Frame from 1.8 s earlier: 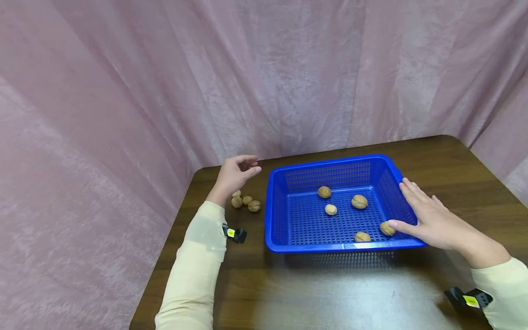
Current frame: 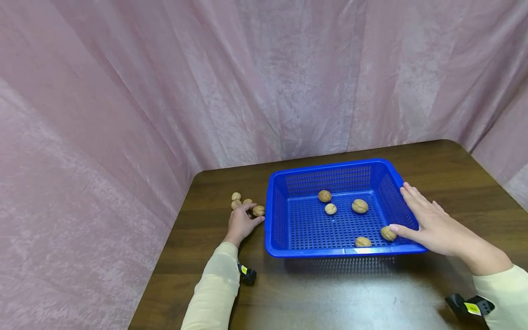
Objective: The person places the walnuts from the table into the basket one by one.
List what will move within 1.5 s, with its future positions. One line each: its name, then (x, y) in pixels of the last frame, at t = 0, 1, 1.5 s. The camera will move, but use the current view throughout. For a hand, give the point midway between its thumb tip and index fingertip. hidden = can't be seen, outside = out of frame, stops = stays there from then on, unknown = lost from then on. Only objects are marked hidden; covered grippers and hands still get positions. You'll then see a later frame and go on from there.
large oval walnut: (258, 211) (258, 189) hidden
left hand: (258, 211) (260, 190) unknown

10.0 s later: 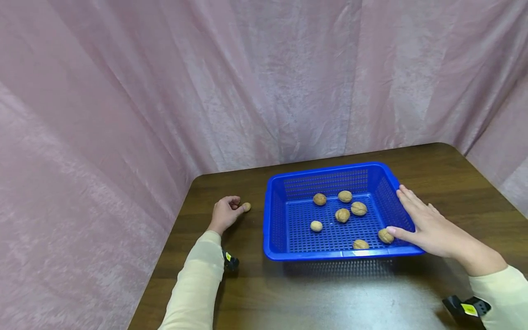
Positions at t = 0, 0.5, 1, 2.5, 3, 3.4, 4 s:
small tan walnut: (246, 206) (246, 207) (246, 207) (316, 175) (321, 198) (319, 204) (338, 231)
left hand: (241, 203) (245, 207) (245, 207) (317, 176) (321, 198) (317, 205) unknown

